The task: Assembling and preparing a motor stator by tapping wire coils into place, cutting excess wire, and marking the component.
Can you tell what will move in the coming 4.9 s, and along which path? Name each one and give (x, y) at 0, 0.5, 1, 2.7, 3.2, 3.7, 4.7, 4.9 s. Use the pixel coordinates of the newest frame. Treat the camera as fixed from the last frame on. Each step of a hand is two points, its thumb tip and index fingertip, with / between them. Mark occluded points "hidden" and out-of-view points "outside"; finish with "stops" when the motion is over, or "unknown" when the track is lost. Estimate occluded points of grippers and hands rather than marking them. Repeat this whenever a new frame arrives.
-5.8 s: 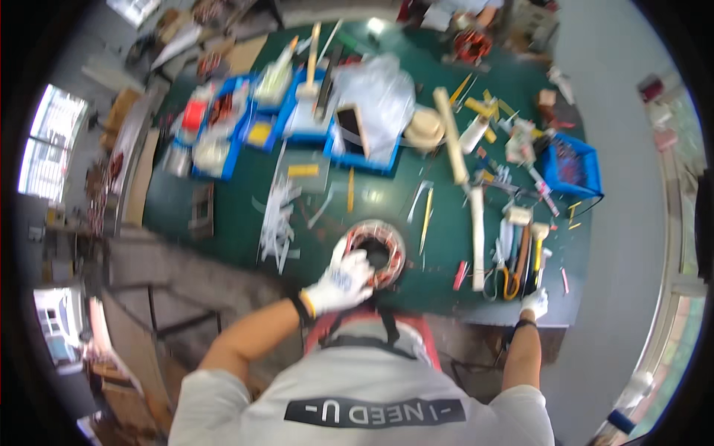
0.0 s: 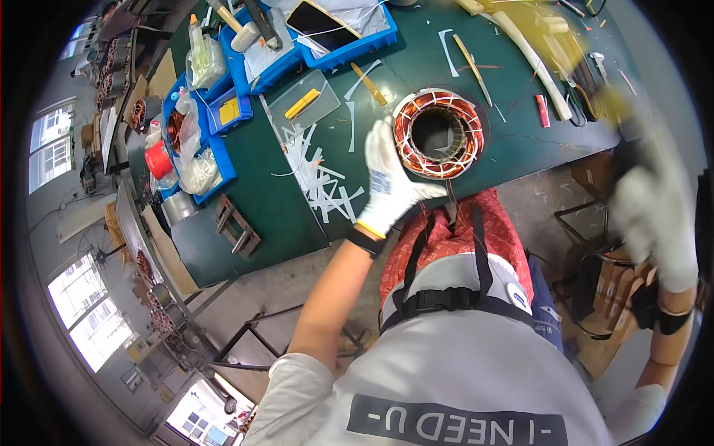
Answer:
copper-wound motor stator: (437, 134) (432, 133) (436, 128) (436, 126) (445, 122) (446, 127) (452, 127) (438, 137)
mallet with yellow and black handle: (580, 76) hidden hidden (581, 38) hidden hidden (612, 105) (505, 113)
left hand: (449, 195)/(389, 119) (448, 185)/(384, 115) (467, 186)/(390, 124) (451, 182)/(388, 112) (457, 170)/(391, 107) (470, 188)/(395, 125) (478, 170)/(400, 118) (443, 175)/(382, 124)

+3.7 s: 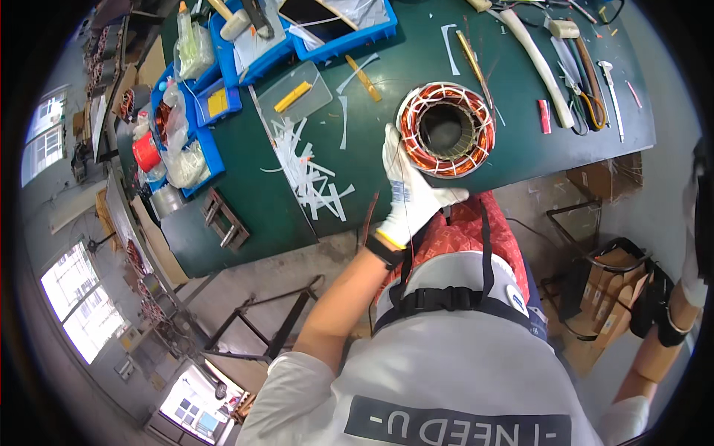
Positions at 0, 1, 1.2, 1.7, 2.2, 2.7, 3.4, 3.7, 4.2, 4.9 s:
copper-wound motor stator: (445, 129) (452, 130) (437, 139) (438, 131) (443, 128) (444, 136) (460, 142) (460, 142) (446, 137) (447, 137)
mallet with yellow and black handle: hidden (628, 142) (513, 139) (540, 110) (595, 70) (570, 78) stops
flat pointed bamboo stick: (474, 65) (474, 65) (474, 65) (474, 65) (474, 65) (474, 65) (474, 65) (474, 65) (546, 52) (518, 120)
left hand: (466, 193)/(392, 125) (475, 177)/(398, 117) (439, 178)/(378, 123) (422, 177)/(358, 117) (401, 138)/(385, 121) (406, 136)/(388, 117) (207, 131)/(240, 130) (281, 190)/(262, 182) (422, 130)/(405, 101) (425, 119)/(402, 102)
right hand: (676, 173)/(676, 130) (609, 232)/(628, 194) (599, 249)/(591, 184) (601, 239)/(598, 174) (603, 129)/(606, 119) (576, 140)/(581, 121) (504, 16)/(474, 2) (512, 51)/(511, 51) (520, 53)/(518, 50) (498, 109)/(498, 107)

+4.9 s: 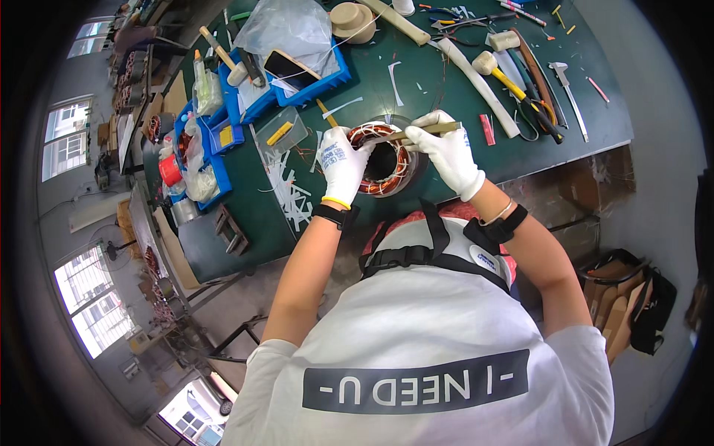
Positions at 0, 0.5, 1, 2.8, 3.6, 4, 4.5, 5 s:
scissors with orange and green handles: (529, 111) (529, 111) (529, 111) (529, 111) (529, 111) (525, 106) (505, 140) (433, 153)
flat pointed bamboo stick: (415, 133) (404, 129) (406, 129) (442, 73) stops
left hand: (369, 145)/(349, 133) (369, 142)/(351, 134) (367, 141)/(351, 133) (262, 228)/(258, 222) (418, 189)/(393, 183) (379, 146)/(364, 116) (380, 139)/(383, 107) (377, 141)/(377, 108)
right hand: (408, 127)/(412, 126) (397, 125)/(400, 125) (400, 125)/(403, 124) (580, 65)/(574, 51) (553, 109)/(555, 99) (539, 120)/(540, 108) (505, 154)/(512, 140) (427, 172)/(439, 151)

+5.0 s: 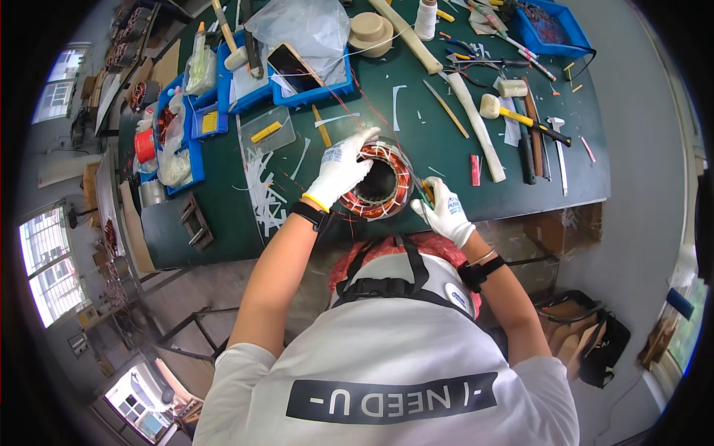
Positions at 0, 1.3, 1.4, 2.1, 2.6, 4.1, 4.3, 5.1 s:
scissors with orange and green handles: (423, 187) (428, 180) (432, 182) (419, 188) (428, 185) (419, 139) (465, 108) (412, 199)
left hand: (368, 164)/(375, 129) (365, 166)/(360, 144) (364, 167)/(358, 145) (378, 152)/(378, 137) (366, 149)/(361, 136) (349, 147)/(344, 140) (388, 148)/(355, 113) (360, 157)/(356, 132)
right hand: (411, 203)/(425, 183) (418, 202)/(432, 181) (420, 203)/(434, 182) (410, 201)/(422, 184) (414, 202)/(427, 185) (411, 158)/(429, 133) (453, 122)/(479, 102) (401, 218)/(419, 193)

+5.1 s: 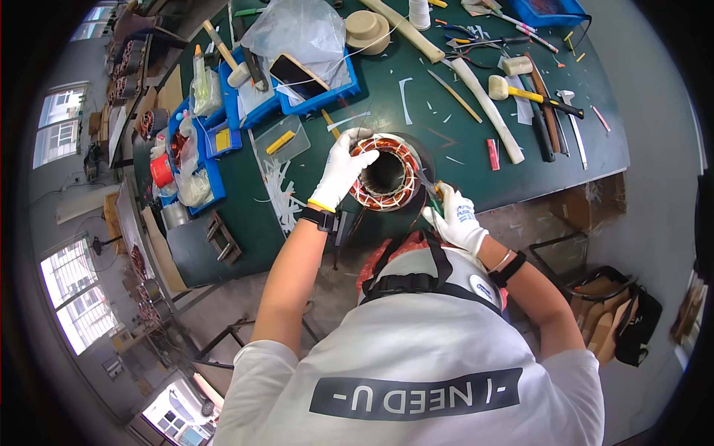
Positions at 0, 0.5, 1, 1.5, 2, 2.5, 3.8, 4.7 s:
scissors with orange and green handles: (433, 192) (431, 183) (455, 195) (431, 189) (519, 146) (543, 137) (529, 138) (521, 134)
left hand: (376, 156)/(368, 132) (371, 154)/(353, 126) (367, 152)/(338, 132) (373, 145)/(352, 129) (268, 154)/(278, 145) (281, 213)/(276, 205) (217, 240)/(224, 232) (350, 245)/(353, 240)
right hand: (424, 212)/(440, 185) (421, 195)/(435, 180) (450, 211)/(463, 196) (420, 202)/(434, 189) (508, 151)/(518, 149) (542, 152)/(550, 142) (558, 142)/(544, 136) (437, 193)/(439, 193)

